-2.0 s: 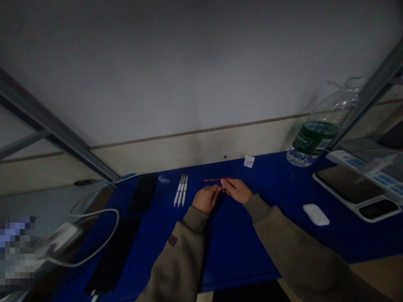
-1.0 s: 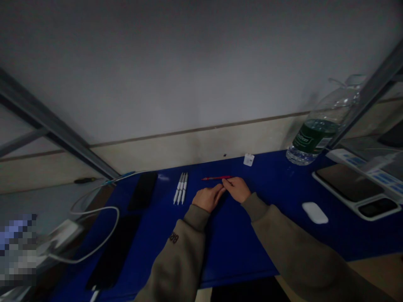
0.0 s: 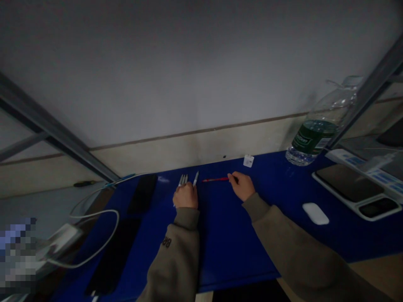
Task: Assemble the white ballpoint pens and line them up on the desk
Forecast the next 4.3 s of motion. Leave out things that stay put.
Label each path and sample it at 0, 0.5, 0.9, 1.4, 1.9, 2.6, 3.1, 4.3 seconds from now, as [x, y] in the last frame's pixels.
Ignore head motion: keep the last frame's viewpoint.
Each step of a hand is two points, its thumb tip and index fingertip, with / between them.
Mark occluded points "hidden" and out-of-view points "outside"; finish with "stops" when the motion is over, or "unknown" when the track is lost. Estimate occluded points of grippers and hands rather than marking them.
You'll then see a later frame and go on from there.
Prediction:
white ballpoint pen: [195, 182] [196, 183] [189, 183] [188, 180] [187, 190] stops
left hand: [196, 186]/[193, 188] [198, 187]/[194, 191] [192, 188]/[187, 192] [195, 188]/[190, 186] [215, 188]/[215, 184] [216, 187]/[214, 187] [219, 189]/[217, 187] [220, 190]/[217, 189]
right hand: [229, 175]/[231, 182] [228, 183]/[225, 178] [227, 184]/[226, 179] [227, 184]/[226, 182] [220, 188]/[218, 187] [221, 182]/[224, 189] [221, 184]/[219, 183] [220, 186]/[218, 182]

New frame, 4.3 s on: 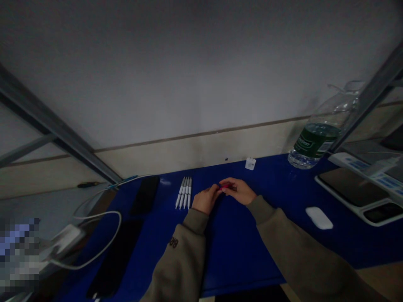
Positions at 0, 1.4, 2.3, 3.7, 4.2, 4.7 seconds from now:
red ballpoint pen: [220, 188] [221, 187] [212, 190] [220, 188] stops
red pen top piece: hidden [226, 184] [239, 178] [247, 169] stops
left hand: [222, 192]/[219, 191] [221, 190]/[214, 196] [218, 186]/[211, 198] [221, 190]/[220, 190] stops
right hand: [223, 189]/[220, 185] [225, 184]/[223, 182] [241, 179]/[240, 178] [231, 179]/[226, 179] stops

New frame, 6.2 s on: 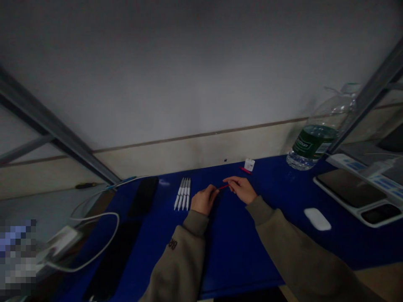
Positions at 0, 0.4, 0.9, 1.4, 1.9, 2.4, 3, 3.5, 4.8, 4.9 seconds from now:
right hand: [230, 182]/[224, 182] [229, 182]/[223, 182] [230, 181]/[224, 181] [229, 181]/[223, 182] [228, 181]/[223, 182] [228, 181]/[223, 182] [224, 184]/[219, 185] [226, 182]/[221, 183] [237, 179]/[238, 177] [238, 179]/[238, 177]

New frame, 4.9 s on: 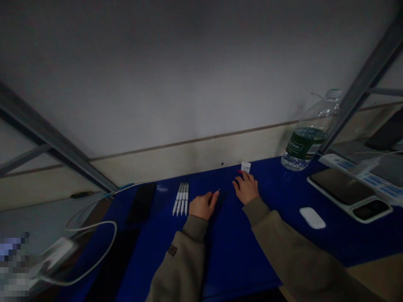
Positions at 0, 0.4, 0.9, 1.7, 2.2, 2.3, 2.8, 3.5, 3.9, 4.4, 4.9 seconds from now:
red pen top piece: [241, 173] [235, 185] [225, 188] [223, 187] [220, 194] [220, 195] hidden hidden hidden hidden hidden
left hand: [219, 194]/[213, 202] [218, 194]/[212, 202] [218, 194]/[212, 202] [219, 195]/[213, 202] [221, 198]/[216, 198] [222, 198]/[217, 196] [223, 200]/[217, 195] [222, 199]/[220, 197] [221, 199]/[220, 199] [217, 194]/[215, 195] [219, 196]/[218, 198]
right hand: [235, 182]/[236, 180] [238, 181]/[239, 181] [224, 190]/[226, 189] [227, 181]/[223, 183] [219, 192]/[219, 194] [219, 192]/[221, 196] [219, 192]/[226, 202] [221, 187]/[228, 201] [220, 187]/[227, 203] [220, 188]/[218, 187] [220, 191]/[216, 187]

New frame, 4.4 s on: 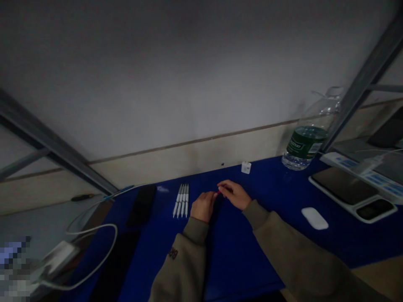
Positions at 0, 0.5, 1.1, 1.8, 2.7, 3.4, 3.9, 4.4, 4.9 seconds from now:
red ballpoint pen: [217, 194] [218, 195] [220, 195] [217, 195] [219, 195] [220, 194] [218, 196] [215, 196] [206, 194]
left hand: [217, 195]/[216, 196] [219, 197]/[218, 199] [222, 200]/[220, 196] [218, 198]/[216, 198] [220, 198]/[217, 200] [221, 198]/[221, 195] [218, 199]/[216, 199] [216, 200]/[211, 202] [207, 199]/[203, 202]
right hand: [220, 189]/[218, 188] [220, 192]/[216, 188] [221, 192]/[215, 187] [219, 193]/[220, 195] [220, 191]/[228, 200] [227, 182]/[229, 191] [230, 181]/[230, 189] [228, 183]/[228, 191] [228, 184]/[228, 191]

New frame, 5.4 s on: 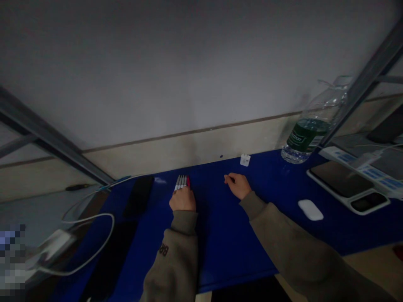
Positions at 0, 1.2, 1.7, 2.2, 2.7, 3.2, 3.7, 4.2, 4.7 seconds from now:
white ballpoint pen: [178, 184] [201, 177] [222, 181] [211, 179] stops
white ballpoint pen: [180, 183] [204, 178] [225, 184] [214, 181] [213, 180] [214, 180] [212, 180] stops
white ballpoint pen: [183, 182] [203, 180] [225, 187] [217, 182] [215, 182] [217, 182] hidden hidden hidden
white ballpoint pen: [185, 182] [210, 182] [225, 192] [216, 188] [216, 187] [223, 184] hidden hidden hidden
red ballpoint pen: [188, 185] [206, 183] [225, 194] [218, 188] [219, 187] [219, 192] [217, 189] [214, 188] [214, 186]
left hand: [192, 191]/[188, 193] [205, 189]/[201, 179] [223, 195]/[227, 183] [216, 190]/[218, 177] [218, 190]/[218, 178] [220, 192]/[218, 190] [214, 188]/[214, 185] [212, 187]/[214, 187] [212, 187]/[212, 187]
right hand: [226, 176]/[226, 184] [225, 176]/[225, 184] [230, 171]/[229, 179] [227, 177]/[227, 177] [226, 178]/[226, 173] [227, 173]/[226, 176] [217, 189]/[211, 185] [216, 188]/[212, 187] [217, 188]/[216, 186]

